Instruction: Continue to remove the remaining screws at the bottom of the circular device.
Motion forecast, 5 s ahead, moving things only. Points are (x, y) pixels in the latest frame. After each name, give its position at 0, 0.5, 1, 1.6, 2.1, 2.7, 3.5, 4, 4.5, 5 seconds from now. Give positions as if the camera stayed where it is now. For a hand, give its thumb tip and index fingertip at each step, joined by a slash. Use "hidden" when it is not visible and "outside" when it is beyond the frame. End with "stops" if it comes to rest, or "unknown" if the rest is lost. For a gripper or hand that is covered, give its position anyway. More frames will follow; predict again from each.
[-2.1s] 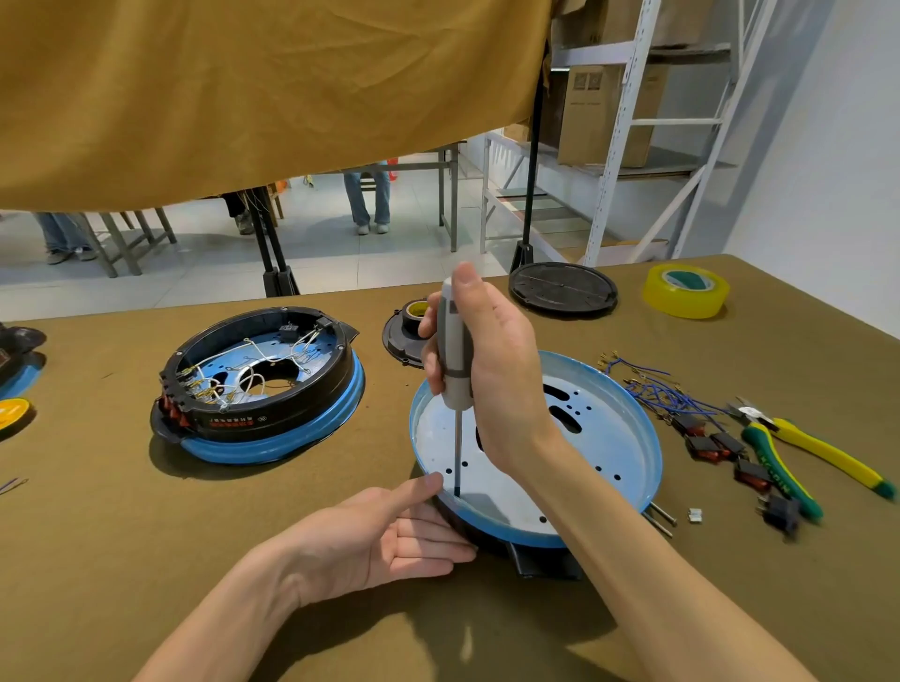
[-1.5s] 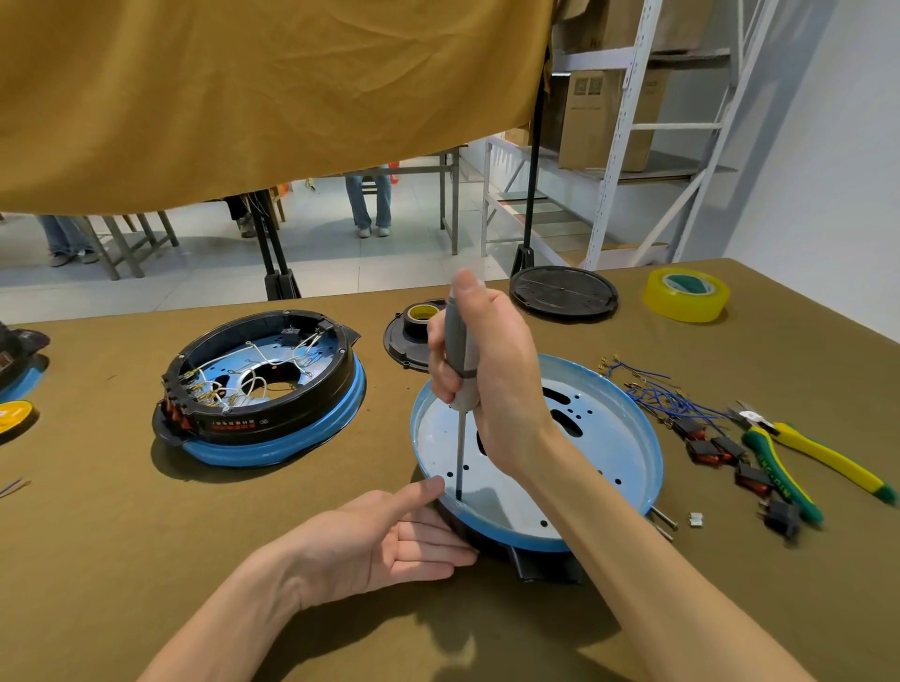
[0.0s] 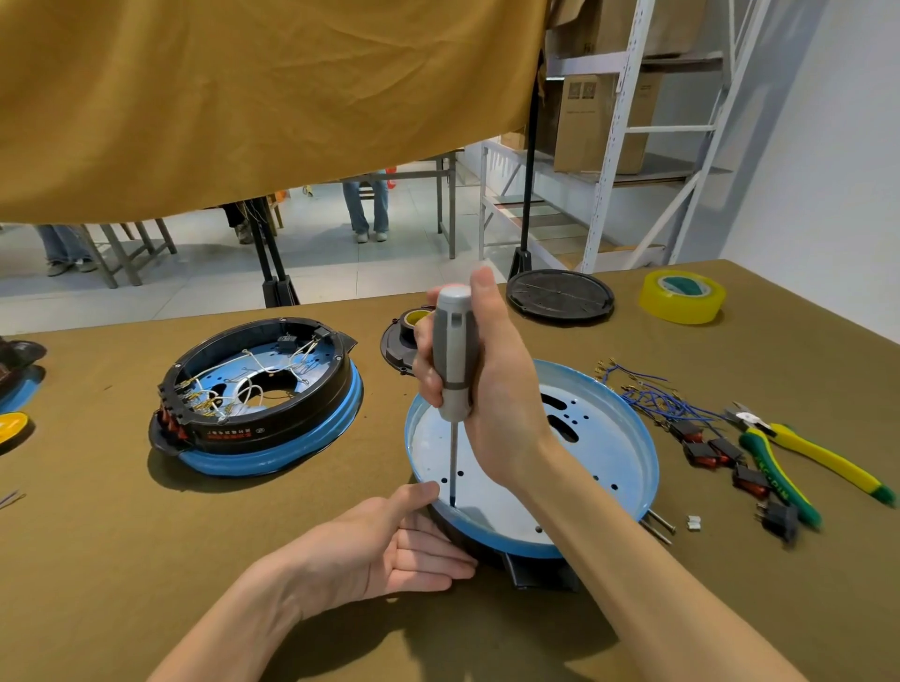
grey-handled screwdriver: (454, 392) (461, 394) (447, 389) (442, 389) (446, 388) (721, 396) (706, 441) (697, 469) stops
right hand: (465, 276)/(416, 310) (438, 286)/(436, 311) (447, 281)/(406, 314) (441, 290)/(411, 325) (429, 299)/(403, 323) (646, 337)/(665, 360) (568, 366)/(556, 361) (448, 485)/(440, 486) (451, 495)/(453, 493) (451, 494)/(447, 486)

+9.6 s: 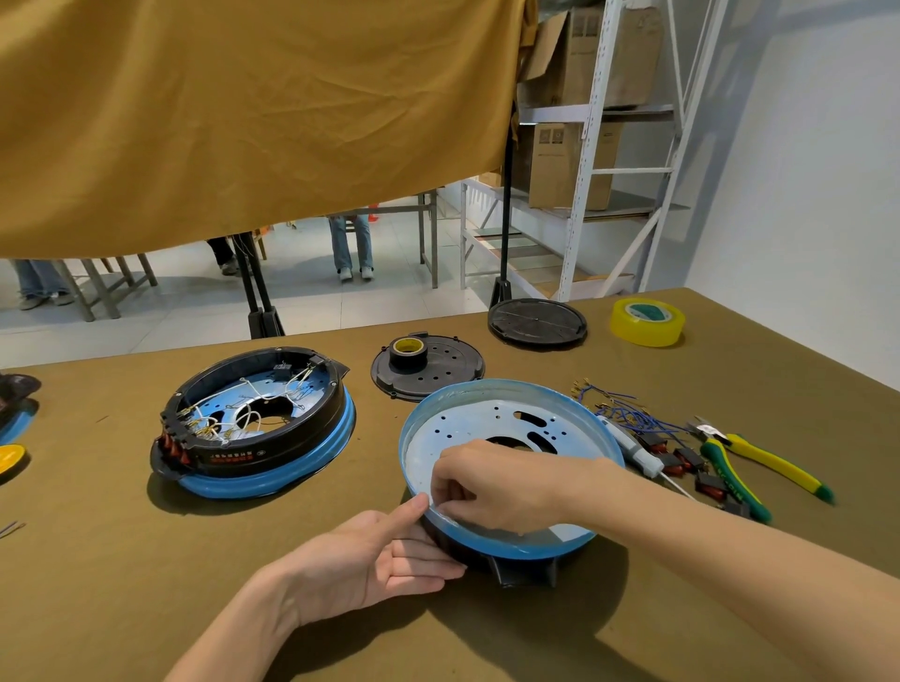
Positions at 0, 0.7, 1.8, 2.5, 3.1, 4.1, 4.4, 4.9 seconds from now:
blue and black circular device with perforated base: (512, 472) (513, 473) (505, 463) (506, 454) (526, 447) (497, 467) (494, 459) (493, 454)
long silver screw: hidden (464, 494) (624, 431) (638, 507) stops
small silver nut: hidden hidden hidden hidden (440, 504) (567, 461) (659, 508) (661, 515)
left hand: (441, 508)/(448, 546) (440, 502)/(449, 553) (427, 493)/(438, 529) (417, 523)/(437, 513) (439, 512)/(454, 505) (519, 523)/(525, 524) (552, 532)/(543, 514) (548, 543)/(541, 529)
right hand: (438, 498)/(436, 498) (447, 508)/(437, 507) (636, 411)/(633, 420) (598, 424)/(598, 420) (501, 484)/(491, 440) (570, 464)/(564, 464) (658, 505)/(654, 504) (682, 467)/(673, 461)

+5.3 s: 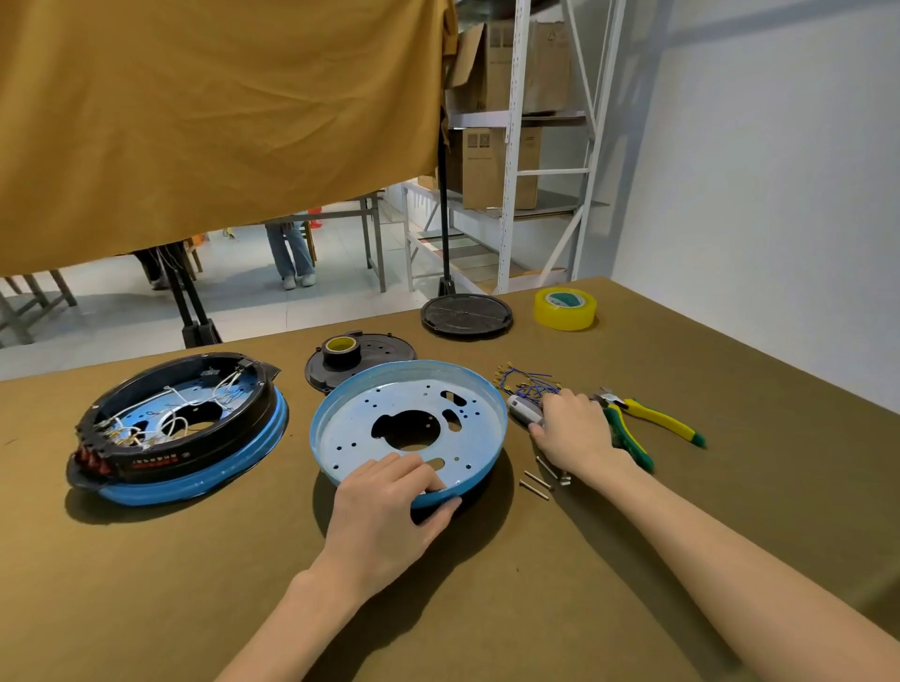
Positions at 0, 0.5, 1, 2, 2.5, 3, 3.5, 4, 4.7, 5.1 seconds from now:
grey-handled screwdriver: (532, 415) (532, 415) (532, 415) (483, 349) (411, 378) (403, 381) (399, 387) (403, 394) (451, 382) (472, 416)
blue and black circular device with perforated base: (409, 433) (403, 427) (404, 424) (397, 437) (386, 438) (386, 436) (382, 433) (382, 432) (393, 439) (391, 418)
left hand: (458, 502)/(437, 498) (456, 516)/(445, 508) (456, 536)/(454, 510) (455, 510)/(455, 481) (455, 506)/(455, 475) (458, 504)/(456, 477) (460, 502)/(453, 479) (450, 465)/(460, 460) (430, 508)/(430, 498) (370, 446)/(362, 441)
right hand: (533, 417)/(547, 408) (486, 436)/(484, 428) (492, 424)/(480, 416) (484, 323)/(484, 324) (440, 335)/(429, 369) (433, 352)/(420, 377) (423, 370)/(417, 388) (401, 372)/(434, 414) (427, 401)/(436, 394) (443, 435)/(456, 422)

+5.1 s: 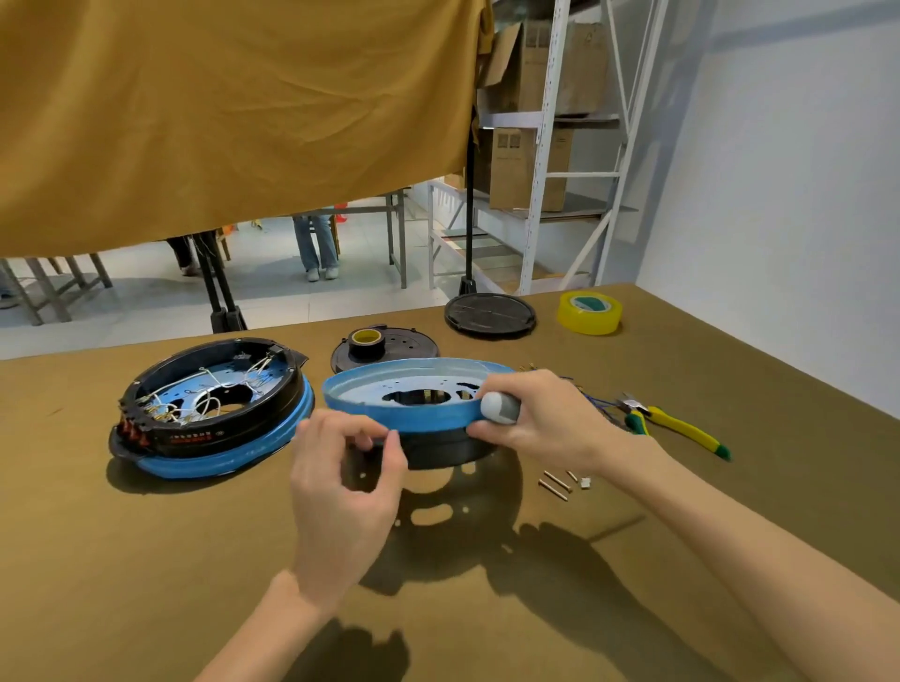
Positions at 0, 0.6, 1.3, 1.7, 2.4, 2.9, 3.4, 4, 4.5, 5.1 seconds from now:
grey-handled screwdriver: (509, 408) (552, 398) (480, 472) (520, 476) (459, 353) (390, 371) (382, 376) (360, 377) (352, 378) (370, 372)
blue and black circular device with perforated base: (423, 408) (441, 356) (410, 420) (416, 427) (449, 441) (446, 445) (447, 448) (451, 446) stops
left hand: (400, 434)/(392, 429) (443, 407)/(448, 382) (404, 441)/(422, 482) (364, 442)/(361, 479) (361, 415)/(366, 455) (368, 429)/(372, 464) stops
right hand: (469, 429)/(482, 417) (485, 346)/(497, 338) (411, 468)/(409, 450) (448, 500)/(463, 490) (432, 277)/(435, 340) (399, 284)/(383, 326) (385, 289)/(372, 335) (344, 291)/(336, 332) (330, 287)/(327, 325) (365, 288)/(344, 310)

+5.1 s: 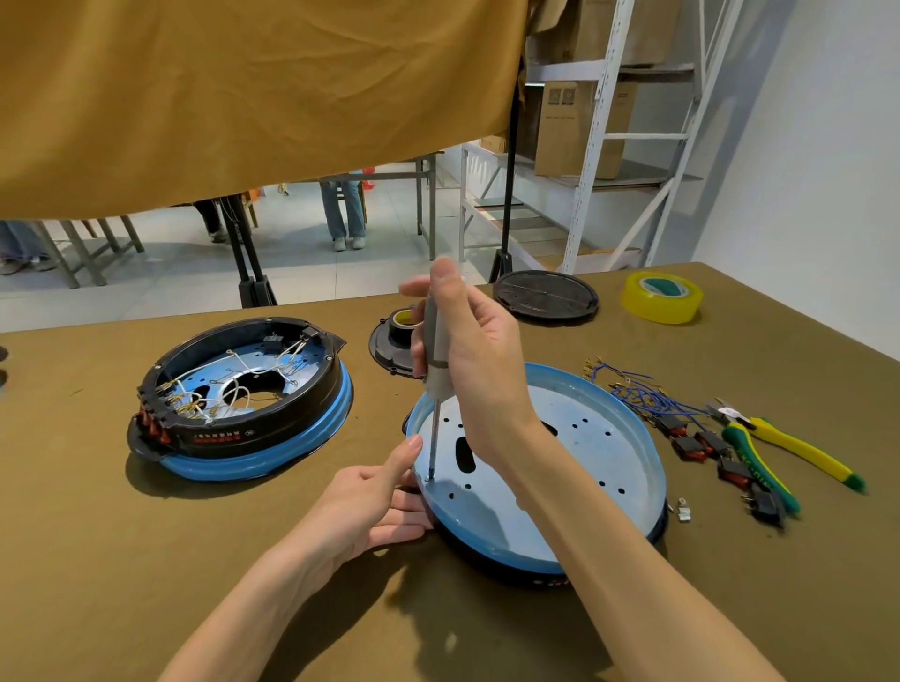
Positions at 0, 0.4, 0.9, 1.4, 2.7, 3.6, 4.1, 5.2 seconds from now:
right hand: (435, 270)/(406, 298) (467, 267)/(417, 318) (454, 263)/(397, 299) (461, 264)/(430, 290) (447, 262)/(394, 288) (399, 268)/(408, 302) (413, 277)/(399, 311) (426, 268)/(413, 301)

